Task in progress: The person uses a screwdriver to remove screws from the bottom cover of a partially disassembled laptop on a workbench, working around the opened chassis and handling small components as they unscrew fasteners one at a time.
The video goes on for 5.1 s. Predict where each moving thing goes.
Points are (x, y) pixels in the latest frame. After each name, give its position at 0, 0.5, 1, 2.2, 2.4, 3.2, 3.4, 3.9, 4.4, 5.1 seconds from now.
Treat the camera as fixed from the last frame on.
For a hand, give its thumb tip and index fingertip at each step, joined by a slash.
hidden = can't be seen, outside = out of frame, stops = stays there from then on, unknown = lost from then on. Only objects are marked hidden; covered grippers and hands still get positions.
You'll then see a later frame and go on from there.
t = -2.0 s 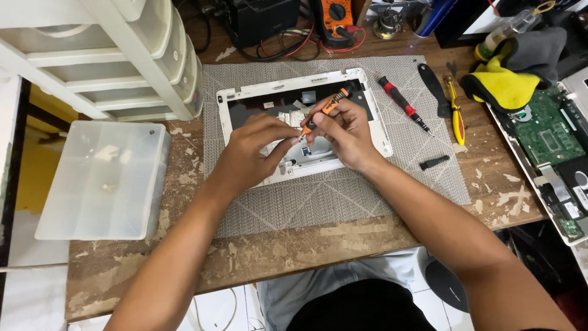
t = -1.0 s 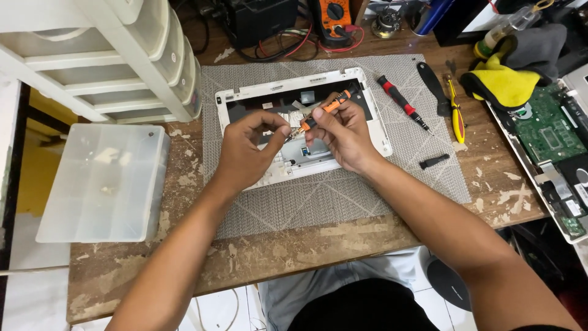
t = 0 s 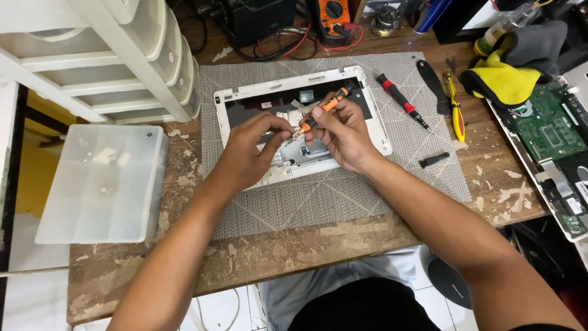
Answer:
orange and black precision screwdriver: (321, 111) (320, 113) (322, 115) (323, 112) (324, 112) (323, 112) (322, 112) (325, 110) (362, 98) (368, 112)
left hand: (287, 134)/(293, 131) (285, 135)/(289, 133) (285, 136)/(287, 132) (286, 130)/(292, 126) (288, 133)/(292, 128) (289, 132)/(296, 130) (289, 135)/(296, 131) (292, 139)/(298, 134) (299, 152)/(304, 144) (301, 155)/(307, 147)
right hand: (318, 111)/(316, 113) (312, 113)/(312, 115) (309, 118)/(310, 116) (315, 113)/(312, 113) (315, 111)/(312, 110) (315, 113)/(311, 112) (313, 115)/(311, 113) (310, 117)/(309, 114) (346, 113)/(381, 62) (359, 126)/(377, 93)

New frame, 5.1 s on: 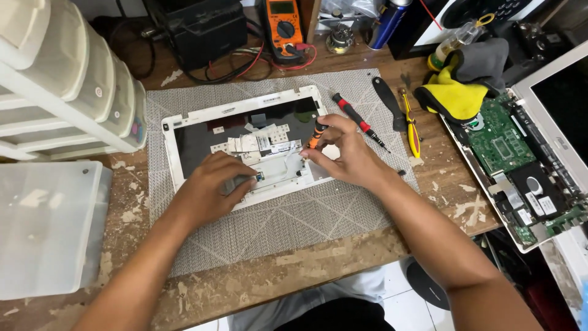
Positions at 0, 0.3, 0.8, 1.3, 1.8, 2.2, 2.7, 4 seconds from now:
orange and black precision screwdriver: (315, 138) (313, 138) (310, 144) (305, 147) (306, 151) (304, 150) (303, 155) (311, 144)
left hand: (250, 184)/(256, 176) (250, 184)/(255, 177) (251, 182)/(254, 177) (285, 175)/(285, 166) (288, 170)/(287, 167) stops
right hand: (309, 151)/(321, 120) (310, 152)/(320, 123) (312, 156)/(314, 128) (303, 159)/(305, 135) (307, 164)/(304, 137) (302, 160)/(306, 135) (302, 159)/(298, 136) (311, 157)/(321, 121)

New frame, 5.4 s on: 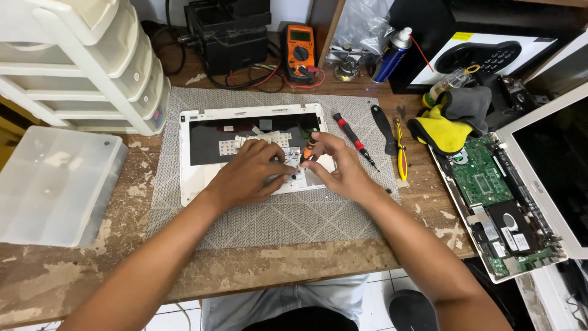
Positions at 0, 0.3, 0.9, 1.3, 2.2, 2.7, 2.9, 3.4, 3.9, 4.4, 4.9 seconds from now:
left hand: (287, 179)/(289, 177) (288, 179)/(289, 175) (288, 180)/(290, 175) (288, 181)/(290, 175) (288, 181)/(289, 174) (288, 181)/(290, 174) (289, 181)/(289, 175) (290, 194)/(291, 174) stops

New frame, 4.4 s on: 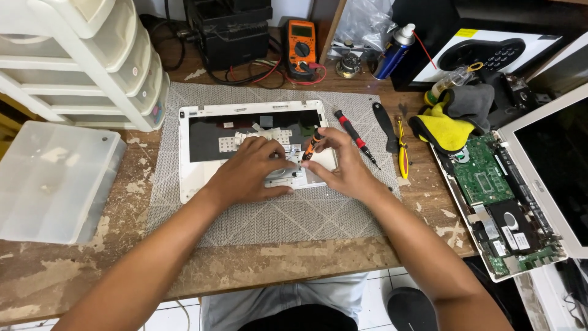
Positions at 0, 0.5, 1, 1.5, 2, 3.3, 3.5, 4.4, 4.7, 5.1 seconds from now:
orange and black precision screwdriver: (311, 148) (313, 147) (312, 148) (311, 149) (309, 149) (311, 148) (313, 148) (313, 145) (319, 141) (322, 137)
left hand: (289, 192)/(290, 170) (288, 192)/(289, 170) (290, 192)/(289, 170) (290, 193)/(288, 170) (290, 193)/(288, 171) (290, 193)/(288, 170) (289, 194)/(288, 171) (289, 194)/(288, 170) (289, 194)/(288, 170) (290, 176)/(285, 166)
right hand: (311, 161)/(321, 129) (312, 159)/(324, 130) (311, 159)/(321, 130) (314, 159)/(322, 129) (312, 159)/(320, 127) (308, 161)/(322, 126) (313, 157)/(327, 125) (314, 157)/(327, 125) (317, 152)/(331, 116) (322, 147)/(349, 105)

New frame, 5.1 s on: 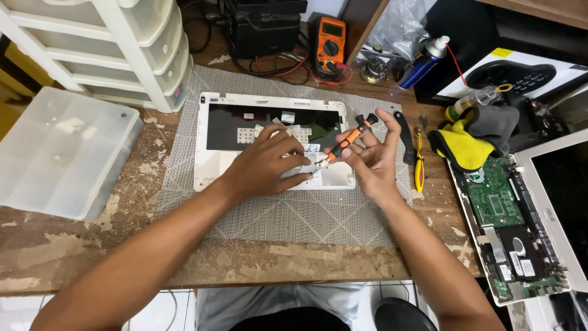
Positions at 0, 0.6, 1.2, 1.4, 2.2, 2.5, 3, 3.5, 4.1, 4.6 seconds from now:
orange and black precision screwdriver: (347, 141) (349, 142) (349, 143) (350, 143) (350, 146) (349, 149) (345, 153) stops
left hand: (309, 176)/(305, 165) (311, 169)/(311, 169) (311, 167)/(311, 167) (311, 166)/(310, 166) (307, 161)/(308, 162) (308, 162)/(309, 163) (309, 167)/(311, 167) stops
right hand: (345, 151)/(379, 111) (349, 148)/(380, 113) (349, 147)/(378, 114) (347, 147)/(378, 114) (342, 153)/(375, 119) (339, 156)/(369, 123) (335, 162)/(361, 127) (334, 159)/(359, 125) (334, 163)/(358, 128) (335, 162)/(361, 130)

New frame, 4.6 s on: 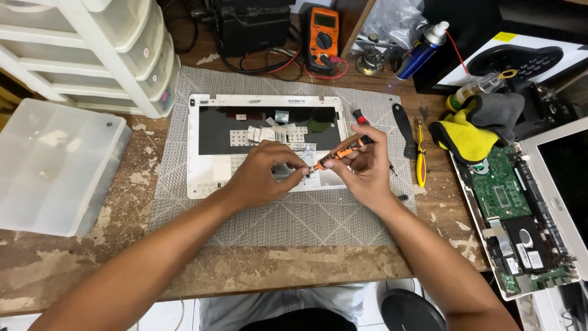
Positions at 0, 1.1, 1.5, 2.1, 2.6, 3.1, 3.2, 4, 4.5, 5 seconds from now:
left hand: (305, 170)/(308, 169) (304, 169)/(308, 169) (305, 167)/(311, 164) (306, 172)/(314, 164) (312, 171)/(315, 166) (311, 169)/(316, 163) stops
right hand: (332, 162)/(358, 127) (333, 162)/(361, 131) (334, 159)/(362, 127) (335, 155)/(362, 121) stops

